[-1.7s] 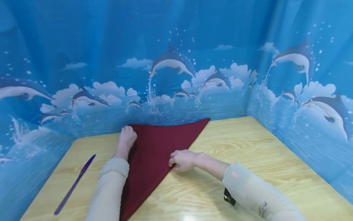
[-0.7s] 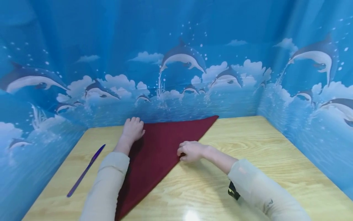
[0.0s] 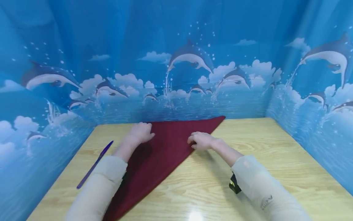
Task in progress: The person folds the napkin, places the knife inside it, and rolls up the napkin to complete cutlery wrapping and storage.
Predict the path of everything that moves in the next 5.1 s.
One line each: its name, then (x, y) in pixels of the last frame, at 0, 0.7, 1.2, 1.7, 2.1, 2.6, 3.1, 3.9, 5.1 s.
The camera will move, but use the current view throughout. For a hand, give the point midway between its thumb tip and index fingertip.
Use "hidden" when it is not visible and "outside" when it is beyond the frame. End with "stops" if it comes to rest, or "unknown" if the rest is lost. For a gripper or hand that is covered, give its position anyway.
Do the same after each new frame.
dark red cloth napkin: (164, 147) (166, 144) (166, 144) (169, 145) (172, 147) (177, 149) (181, 151) (185, 150) (193, 153)
left hand: (152, 133) (169, 172) (163, 178) (161, 181) (161, 181) (161, 180) (165, 177) (169, 170) (177, 177)
right hand: (191, 146) (200, 140) (200, 142) (204, 146) (207, 151) (207, 157) (213, 159) (216, 161) (228, 168)

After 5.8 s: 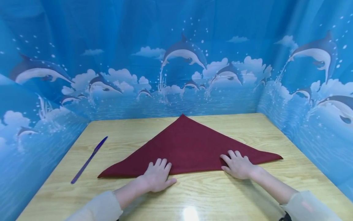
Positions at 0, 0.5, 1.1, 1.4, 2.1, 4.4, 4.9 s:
left hand: (173, 173) (173, 174) (171, 174) (168, 172) (159, 169) unknown
right hand: (221, 163) (221, 163) (222, 164) (224, 163) (229, 157) (219, 149) (219, 149)

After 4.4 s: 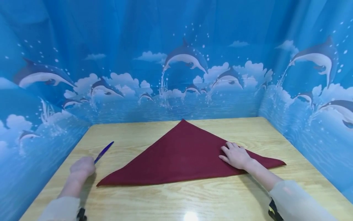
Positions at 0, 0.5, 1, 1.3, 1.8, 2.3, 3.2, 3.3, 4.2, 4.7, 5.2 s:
iridescent purple table knife: hidden (96, 164) (95, 162) (102, 154) (129, 149) (166, 158) (192, 173) stops

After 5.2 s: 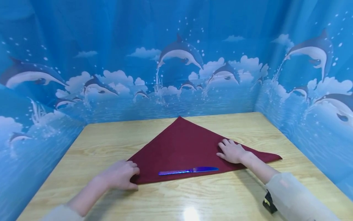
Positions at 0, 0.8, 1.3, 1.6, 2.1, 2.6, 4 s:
left hand: (136, 183) (130, 179) (116, 171) (111, 170) (107, 163) (123, 147) (182, 145)
right hand: (217, 150) (218, 148) (218, 148) (218, 148) (218, 147) (218, 147) (210, 142)

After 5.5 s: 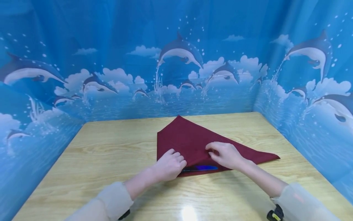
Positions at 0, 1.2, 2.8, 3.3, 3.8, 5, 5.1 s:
left hand: (181, 165) (185, 177) (181, 174) (181, 174) (182, 174) (182, 166) (183, 164)
right hand: (207, 152) (222, 159) unknown

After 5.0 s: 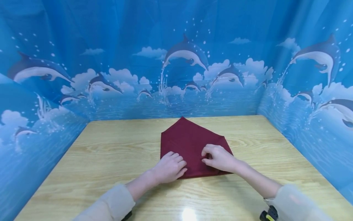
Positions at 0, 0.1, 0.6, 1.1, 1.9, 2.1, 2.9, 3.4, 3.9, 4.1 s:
left hand: (185, 168) (187, 166) (189, 163) (176, 161) (159, 168) (157, 173) (169, 176) stops
right hand: (202, 160) (199, 161) (192, 163) (194, 162) (202, 171) (205, 171) (207, 171) stops

